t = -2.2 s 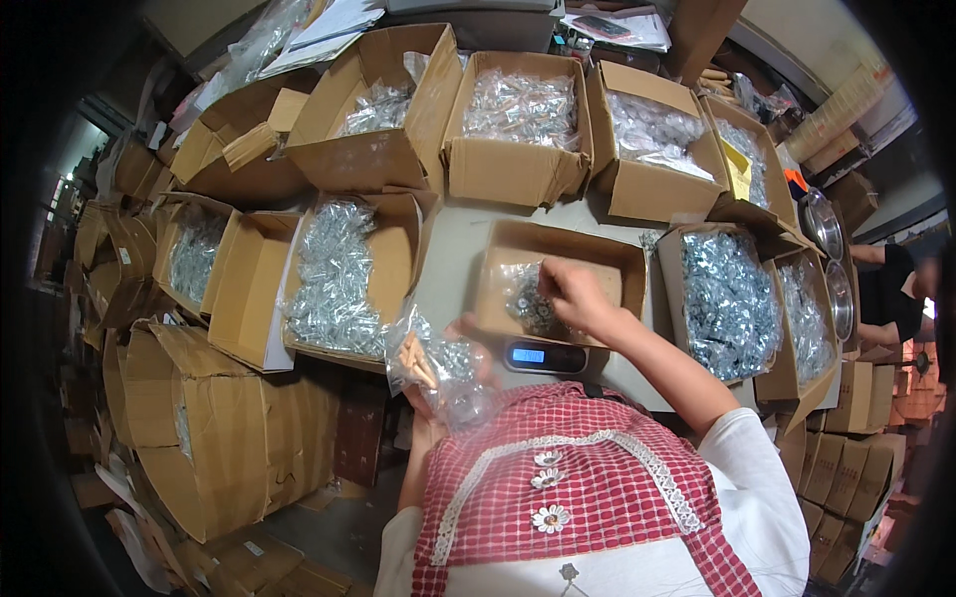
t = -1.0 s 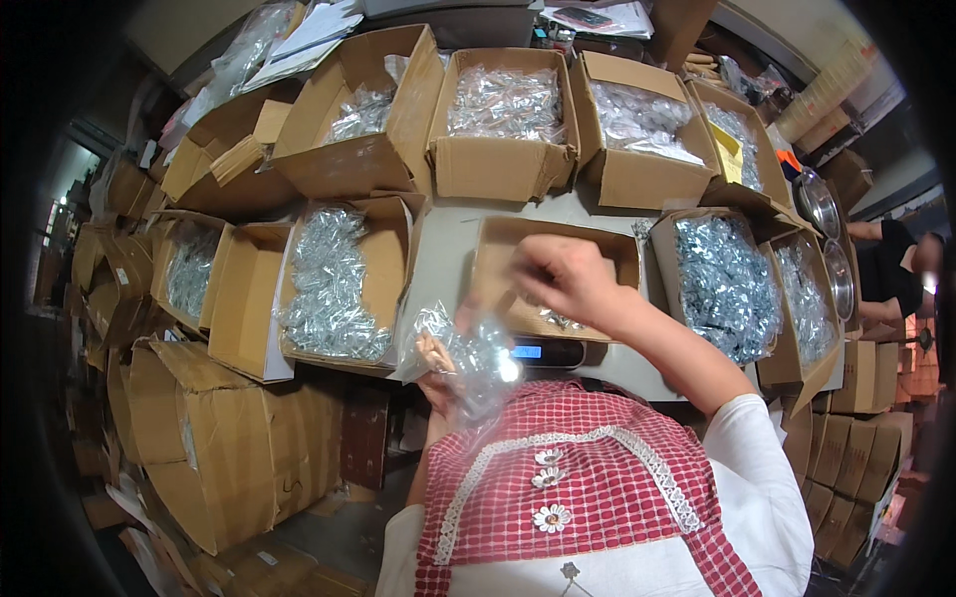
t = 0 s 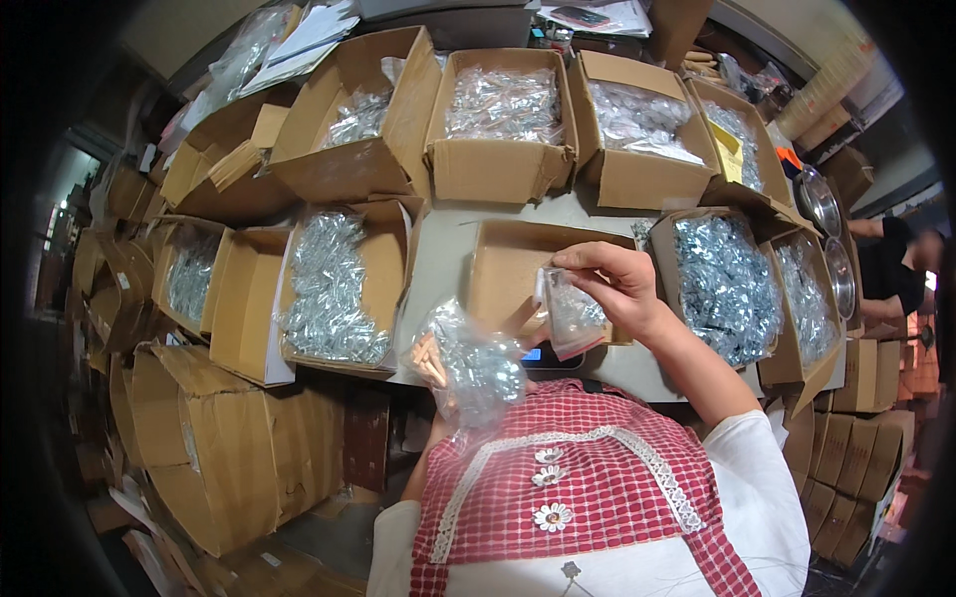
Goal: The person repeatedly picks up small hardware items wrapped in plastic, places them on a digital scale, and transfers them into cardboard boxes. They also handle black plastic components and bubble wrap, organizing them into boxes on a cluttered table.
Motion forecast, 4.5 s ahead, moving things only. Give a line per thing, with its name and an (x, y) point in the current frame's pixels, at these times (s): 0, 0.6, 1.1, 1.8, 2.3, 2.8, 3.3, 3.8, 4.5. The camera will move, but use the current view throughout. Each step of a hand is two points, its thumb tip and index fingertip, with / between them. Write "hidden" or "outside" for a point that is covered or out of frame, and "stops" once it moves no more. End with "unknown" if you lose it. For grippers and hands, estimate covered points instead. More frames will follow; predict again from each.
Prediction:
bunch of hardware and dowel bags: (465, 366) (452, 358) (425, 360) (426, 367) (426, 365) (427, 367) (408, 368) (412, 363) (420, 345)
handful of small screw packets: hidden (570, 310) (587, 293) (588, 306) (588, 302) (570, 305) (598, 259) (618, 401) hidden
left hand: (445, 335)/(493, 311) (437, 328)/(469, 323) (393, 365)/(427, 320) (385, 366)/(422, 326) (391, 378)/(419, 328) (385, 372)/(415, 331) (365, 370)/(398, 328) (367, 372)/(405, 325) (368, 351)/(430, 302)
right hand: (571, 282)/(560, 263) (581, 305)/(581, 275) (577, 248)/(574, 252) (572, 279)/(576, 254) (577, 293)/(579, 276) (564, 315)/(566, 309) (599, 272)/(593, 241) (630, 416)/(595, 386) (601, 403)/(584, 364)

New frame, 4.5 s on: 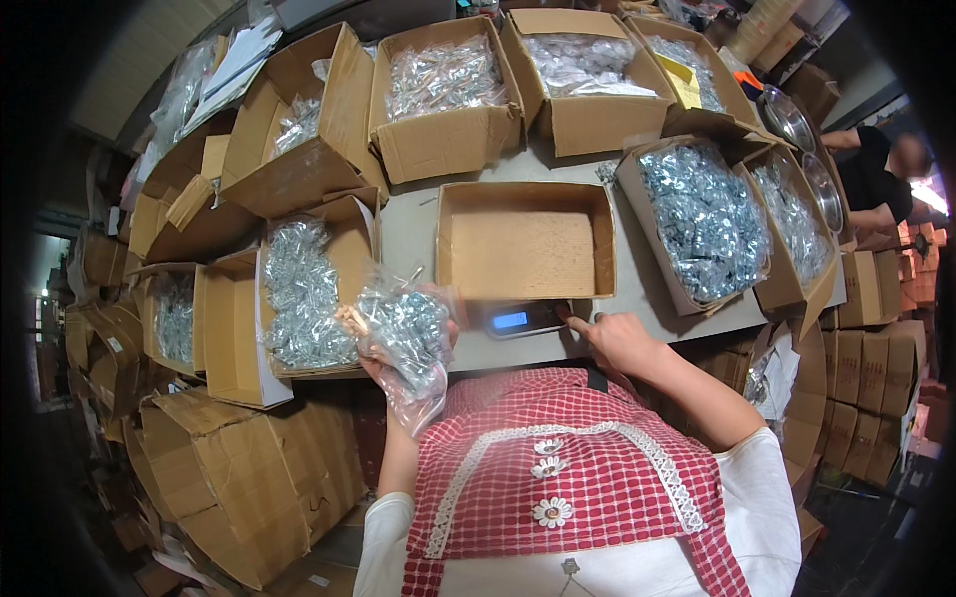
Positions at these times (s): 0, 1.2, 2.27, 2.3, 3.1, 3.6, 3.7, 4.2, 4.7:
bunch of hardware and dowel bags: (400, 333) (432, 250) (439, 251) (439, 251) (460, 227) (507, 245) stops
handful of small screw packets: hidden (578, 289) (574, 337) (574, 337) (552, 215) (573, 228) stops
left hand: (348, 350)/(401, 288) (400, 243)/(425, 219) (414, 247)/(438, 222) (414, 247)/(438, 223) (457, 218)/(467, 198) (448, 219)/(436, 179) (422, 218)/(410, 192) (404, 257)/(411, 254) (413, 266)/(423, 265)
right hand: (600, 356)/(574, 319) (575, 311)/(553, 279) (588, 356)/(566, 322) (587, 357)/(566, 323) (544, 228)/(540, 197) (632, 229)/(626, 213) (634, 240)/(631, 224) (639, 251)/(620, 256) (636, 251)/(621, 260)

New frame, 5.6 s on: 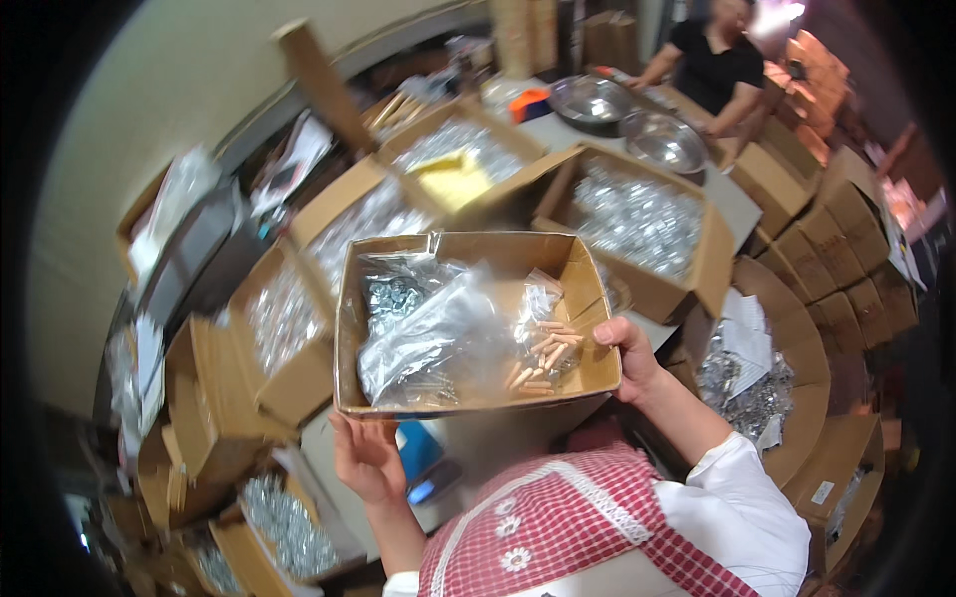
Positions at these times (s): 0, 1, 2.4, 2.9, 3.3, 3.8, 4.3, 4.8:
shallow cardboard tray: (478, 321) (680, 120) (563, 238) (378, 443) (391, 444) stops
left hand: (329, 420)/(348, 375) (496, 350)/(481, 332) (449, 448)/(448, 432) (380, 505)/(365, 488) (400, 523)/(373, 510) (431, 530)/(403, 521) (362, 564)/(363, 550) (165, 495)/(167, 487)
right hand: (599, 335)/(550, 318) (706, 161)/(702, 122) (697, 198)/(675, 181) (445, 378)/(449, 364) (460, 379)/(456, 376) (500, 428)/(496, 414) (506, 444)/(499, 440) (530, 429)/(524, 429)

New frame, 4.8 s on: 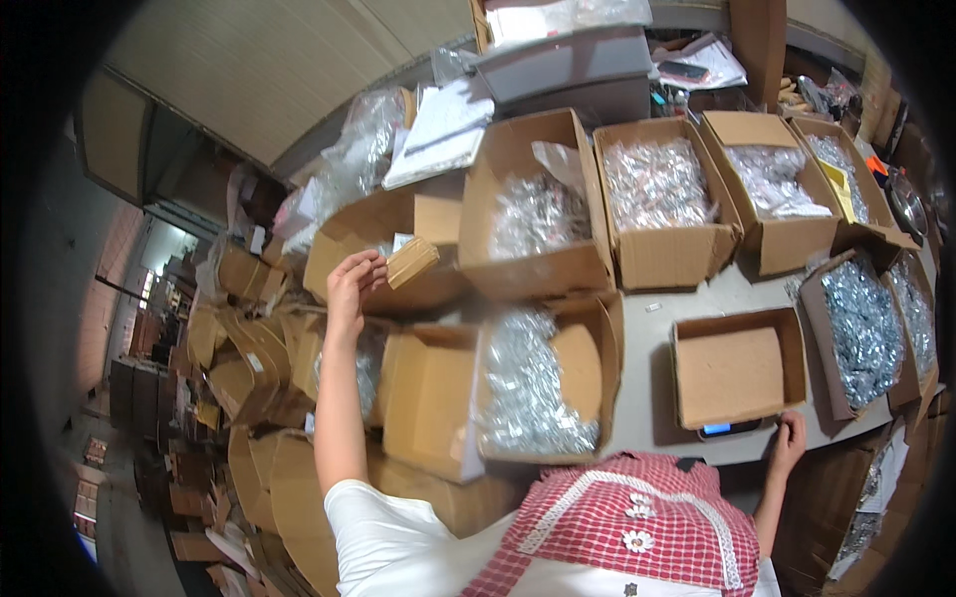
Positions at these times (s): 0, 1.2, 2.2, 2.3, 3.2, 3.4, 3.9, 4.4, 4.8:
handful of small clear hardware packets: hidden (343, 230) (524, 180) (504, 168) (697, 199) (721, 237) (729, 383) stops
bunch of clear fastener packets: hidden hidden hidden hidden hidden hidden hidden (785, 165) (851, 206)
left hand: (366, 263)/(375, 256) (335, 226)/(338, 226) (531, 183)/(520, 179) (513, 171)/(504, 166) (704, 206)/(703, 203) (735, 234)/(724, 240) (798, 256)/(785, 262) (779, 171)/(777, 170) (847, 217)/(848, 203)
right hand: (786, 426)/(783, 422) (790, 438)/(801, 427) (778, 439)/(784, 434) (779, 437)/(784, 432) (775, 435)/(782, 429) (772, 435)/(779, 429) (836, 465)/(835, 459) (932, 388)/(933, 377) (921, 363)/(921, 356)

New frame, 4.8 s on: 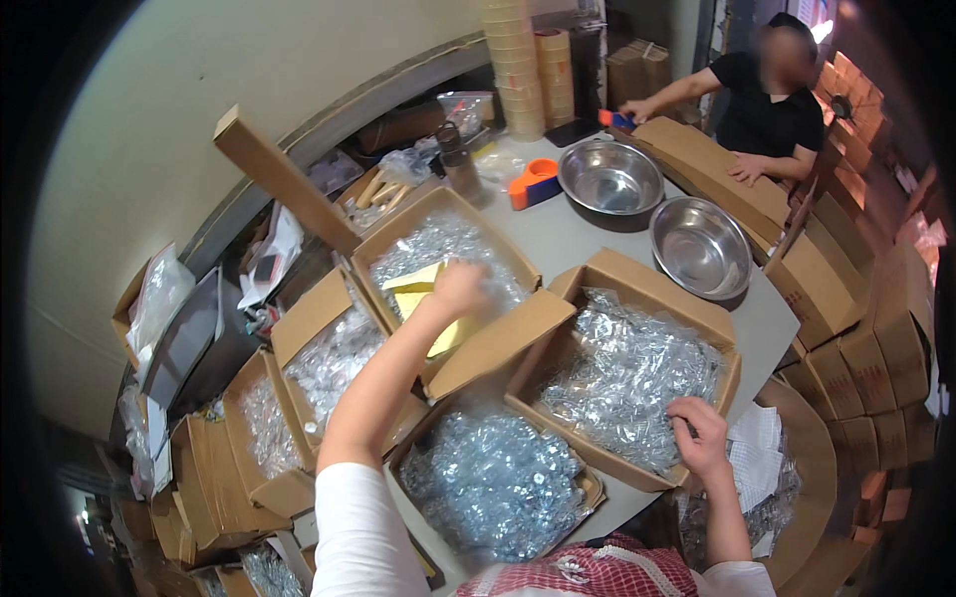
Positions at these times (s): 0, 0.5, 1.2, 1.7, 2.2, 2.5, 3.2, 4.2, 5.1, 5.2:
bunch of clear fastener packets: (481, 287) (474, 312) (445, 308) (403, 418) (458, 527) (427, 541) (355, 585) stops
small clear bag of long screws: hidden hidden hidden (602, 306) (471, 512) hidden hidden hidden hidden hidden
small bag of bluish metal fittings: hidden hidden hidden hidden hidden (530, 417) (367, 569) stops
small packets of silver screws: hidden hidden hidden hidden hidden hidden hidden outside outside (287, 587)
left hand: (484, 301)/(485, 277) (484, 317)/(474, 312) (447, 283)/(450, 283) (403, 398)/(402, 378) (424, 492)/(487, 481) (421, 538)/(430, 515) (338, 579)/(334, 563) outside/(239, 594) outside/(259, 596) (275, 587)/(274, 581)
right hand: (679, 418)/(675, 412) (672, 415)/(665, 409) (607, 295)/(616, 286) (615, 300)/(610, 285) (522, 530)/(499, 518) (515, 421)/(521, 405) (356, 557)/(361, 555) (519, 499)/(527, 484) (487, 511)/(487, 502) (483, 517)/(481, 509)

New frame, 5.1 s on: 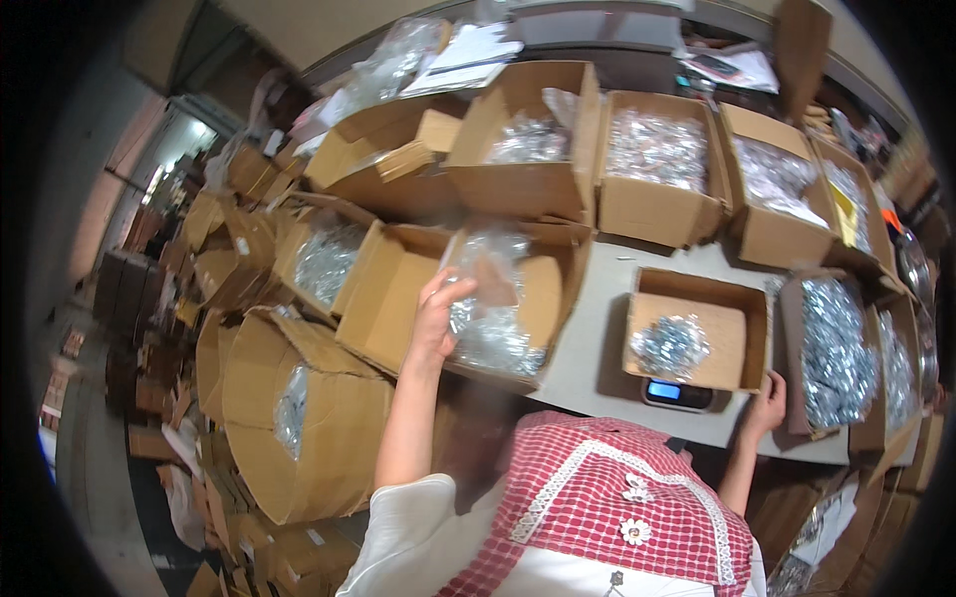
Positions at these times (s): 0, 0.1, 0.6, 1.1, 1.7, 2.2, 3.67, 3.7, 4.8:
small packets of silver screws: (468, 306) (524, 296) (679, 301) stops
clear bag of shiny bolts: hidden hidden hidden (333, 265) (327, 248) (625, 283) hidden hidden hidden
left hand: (468, 280)/(465, 278) (541, 281)/(539, 274) (492, 246)/(501, 232) (344, 279)/(318, 263) (329, 254)/(328, 247) (592, 276)/(603, 248) (348, 381)/(356, 372) (333, 379)/(340, 368) (336, 376)/(338, 381)
right hand: (769, 378)/(769, 373) (766, 380)/(765, 374) (759, 387)/(760, 382) (772, 393)/(783, 388) (774, 390)/(784, 386) (769, 385)/(768, 379) (773, 410)/(781, 406) stops

